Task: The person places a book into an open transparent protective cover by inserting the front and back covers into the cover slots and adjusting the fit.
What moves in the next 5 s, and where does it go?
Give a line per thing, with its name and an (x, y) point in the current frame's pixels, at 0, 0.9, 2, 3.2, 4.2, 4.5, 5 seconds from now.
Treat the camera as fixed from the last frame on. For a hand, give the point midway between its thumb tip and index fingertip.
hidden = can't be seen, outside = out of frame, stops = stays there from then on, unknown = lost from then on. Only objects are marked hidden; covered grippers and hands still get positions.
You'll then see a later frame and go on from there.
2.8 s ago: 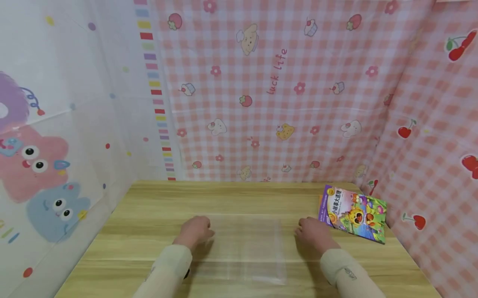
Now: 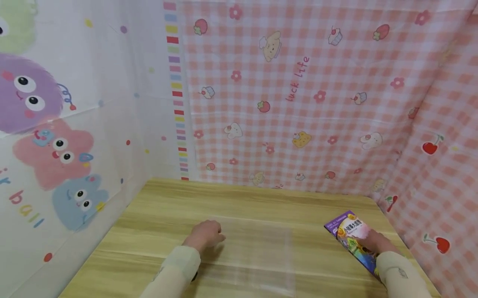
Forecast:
colorful children's storybook: (358, 240) hidden (296, 230) (270, 250) stops
left hand: (221, 234) (224, 236) (227, 231) (233, 238) (248, 245) stops

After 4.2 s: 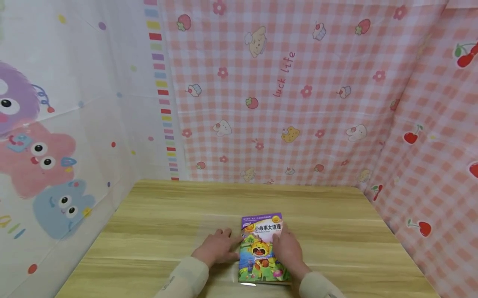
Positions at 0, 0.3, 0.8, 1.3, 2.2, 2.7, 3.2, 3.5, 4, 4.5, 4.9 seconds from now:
transparent plastic book cover: (234, 267) (234, 267) (234, 267) (234, 267) (233, 251) (242, 249) (240, 253) (238, 253) (241, 258) (244, 263) (247, 270)
left hand: (241, 241) (241, 242) (239, 240) (230, 233) (223, 236) (226, 236) (223, 234) (222, 234) unknown
right hand: (277, 225) (276, 224) (272, 222) (256, 211) (238, 218) (239, 220) (236, 227) (235, 229) (234, 231) (233, 234) (233, 236)

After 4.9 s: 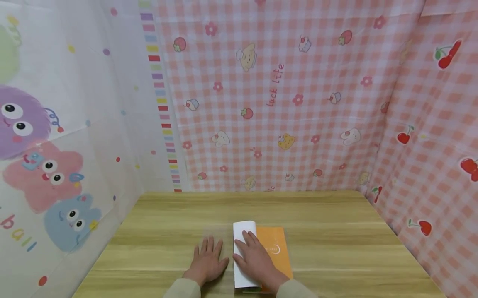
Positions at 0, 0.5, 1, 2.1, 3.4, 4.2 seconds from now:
transparent plastic book cover: (230, 257) (228, 258) (225, 258) (214, 234) stops

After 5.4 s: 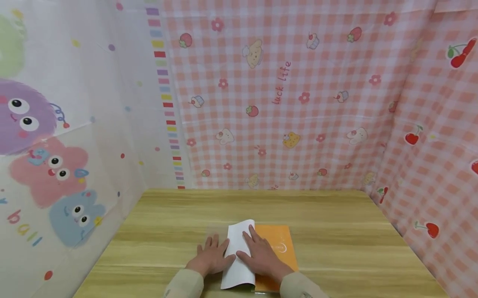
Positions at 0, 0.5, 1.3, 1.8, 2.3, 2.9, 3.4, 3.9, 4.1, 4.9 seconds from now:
left hand: (230, 243) (230, 242) (230, 244) (232, 240) (234, 241) (239, 239) (244, 242) stops
right hand: (240, 237) (242, 238) (242, 242) (241, 243) (243, 244) (243, 244) (244, 246) (262, 239) (276, 232) (287, 224)

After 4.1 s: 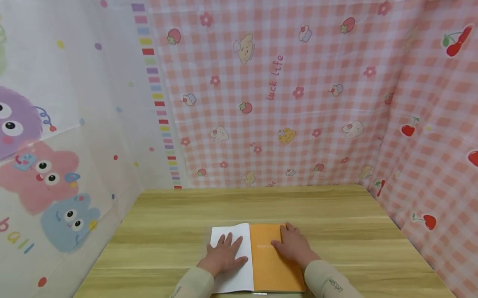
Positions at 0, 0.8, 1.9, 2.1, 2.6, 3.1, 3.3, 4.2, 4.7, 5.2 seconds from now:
colorful children's storybook: (252, 257) (252, 256) (251, 254) (249, 253) (239, 255) (246, 251) (243, 251) (238, 250) stops
right hand: (273, 230) (284, 221) (282, 223) (275, 215) (262, 217) (255, 207) (251, 208) (254, 218) (252, 227) (258, 233)

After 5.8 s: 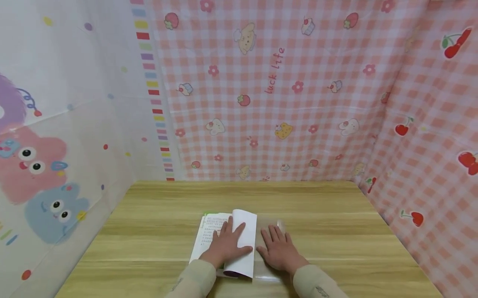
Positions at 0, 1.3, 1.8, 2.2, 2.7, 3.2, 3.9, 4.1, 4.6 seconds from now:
left hand: (247, 230) (238, 227) (240, 230) (239, 231) (238, 231) (232, 236) (240, 232) stops

